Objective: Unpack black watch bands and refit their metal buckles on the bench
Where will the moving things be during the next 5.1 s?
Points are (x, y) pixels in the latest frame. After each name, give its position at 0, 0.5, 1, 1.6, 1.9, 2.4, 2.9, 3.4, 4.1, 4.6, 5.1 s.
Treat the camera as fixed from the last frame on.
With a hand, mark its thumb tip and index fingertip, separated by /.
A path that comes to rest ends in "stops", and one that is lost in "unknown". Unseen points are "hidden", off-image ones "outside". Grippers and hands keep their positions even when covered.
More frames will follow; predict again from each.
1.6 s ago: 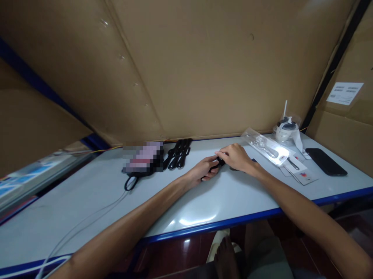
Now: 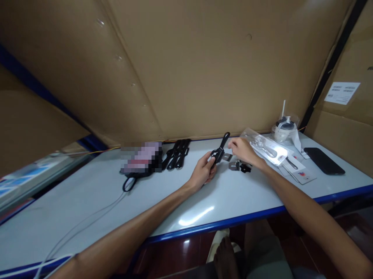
left hand: (220, 156)/(218, 158) (220, 155)/(218, 157) (217, 155)/(215, 146) (221, 157)/(218, 147) (220, 157)/(219, 148) (216, 154)/(213, 145) (216, 154)/(212, 145) (216, 154)/(213, 148) (219, 160)/(218, 149) (215, 153)/(212, 145) (220, 158)/(220, 158)
right hand: (228, 145)/(226, 150) (220, 157)/(222, 159) (220, 156)/(222, 158) (217, 147)/(220, 152) (217, 148)/(220, 153) (218, 154)/(218, 155) (217, 155)/(220, 156) (218, 152)/(217, 148) (215, 155)/(215, 155) (220, 149)/(220, 153) (213, 147)/(221, 156)

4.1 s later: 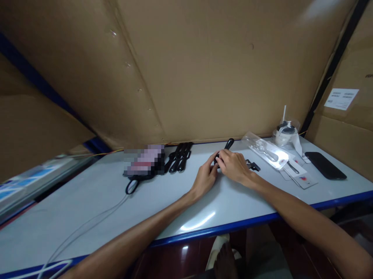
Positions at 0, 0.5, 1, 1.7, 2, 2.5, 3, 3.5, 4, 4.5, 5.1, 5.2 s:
black watch band: hidden hidden hidden hidden hidden hidden hidden hidden hidden (183, 151) (196, 145) (201, 148)
left hand: (221, 163)/(220, 153) (217, 156)/(215, 149) (223, 161)/(222, 161) (218, 157)/(214, 161) (218, 157)/(215, 161) (220, 160)/(218, 161) (220, 165)/(221, 164) (215, 162)/(211, 155) (200, 157)/(198, 151) (188, 157)/(185, 149) (199, 147)/(196, 153) (206, 149)/(201, 155)
right hand: (218, 158)/(217, 159) (222, 153)/(222, 156) (215, 151)/(223, 160) (221, 157)/(218, 157) (221, 159)/(219, 156) (216, 158)/(218, 159) (218, 160)/(219, 161) (226, 147)/(228, 155) (237, 140)/(238, 147) (233, 157)/(237, 157) (232, 163)/(230, 156) (232, 160)/(229, 156)

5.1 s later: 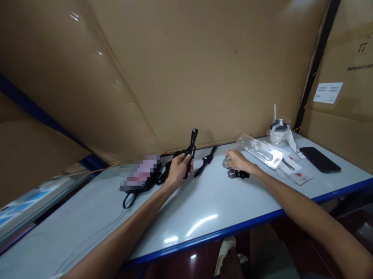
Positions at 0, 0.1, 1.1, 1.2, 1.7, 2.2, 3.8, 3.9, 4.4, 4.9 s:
black watch band: (190, 152) (195, 154) (211, 163) stops
silver metal buckle plate: (226, 162) (226, 161) (210, 164) stops
left hand: (194, 154)/(191, 160) (200, 156)/(196, 161) (215, 164)/(210, 173) stops
right hand: (228, 166)/(226, 160) (228, 163)/(225, 160) (216, 164)/(218, 166) (217, 164)/(219, 166) (225, 153)/(222, 156) (245, 163)/(241, 159) (242, 159)/(240, 157) (242, 161)/(240, 158) (242, 166)/(241, 163) (239, 164)/(241, 163)

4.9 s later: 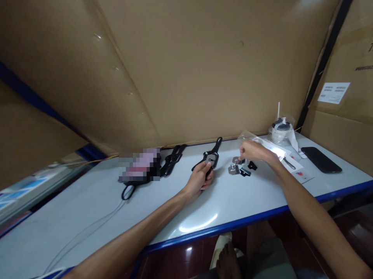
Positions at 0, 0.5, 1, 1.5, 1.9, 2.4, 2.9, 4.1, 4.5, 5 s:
black watch band: (212, 159) (212, 159) (212, 161) (214, 163) (213, 161) (214, 161) (215, 161) (215, 160) (216, 162) (217, 165)
small black buckle piece: (245, 173) (245, 174) (230, 156) (216, 162) (213, 160) (215, 161) (215, 161) (216, 160) (217, 162) (219, 165)
right hand: (240, 161)/(242, 160) (239, 177)/(247, 170) (225, 151)/(233, 156) (215, 157)/(221, 162) (213, 157)/(219, 159) (216, 153)/(223, 160) (249, 162)/(252, 162) unknown

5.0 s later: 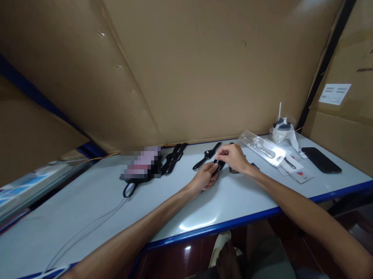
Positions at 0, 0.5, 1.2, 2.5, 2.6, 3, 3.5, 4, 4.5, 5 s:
black watch band: (219, 164) (218, 166) (216, 166) (215, 166) (217, 166) (216, 166) (217, 166) (219, 162) (218, 160) (215, 158)
small black buckle piece: (220, 164) hidden hidden hidden (217, 166) (217, 166) (217, 166) (219, 162) (218, 161) (215, 158)
right hand: (215, 157)/(217, 159) (216, 159)/(214, 163) (215, 156)/(219, 161) (214, 156)/(220, 165) (215, 156)/(220, 164) (214, 156)/(220, 166) (216, 156)/(221, 164) (226, 142)/(230, 151) (214, 154)/(221, 162) (217, 151)/(220, 158)

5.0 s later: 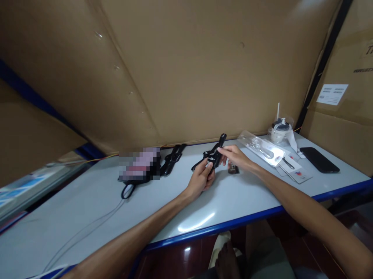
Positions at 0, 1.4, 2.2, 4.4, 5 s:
black watch band: hidden hidden hidden (180, 157) (195, 151)
silver metal buckle plate: hidden hidden hidden (235, 159) (224, 148)
left hand: (217, 161)/(215, 166) (217, 161)/(214, 163) (217, 166)/(219, 164) (179, 162)/(178, 159) (195, 152)/(197, 153)
right hand: (216, 151)/(219, 159) (215, 152)/(220, 157) (216, 159)/(217, 163) (239, 163)/(238, 161) (224, 148)/(227, 152)

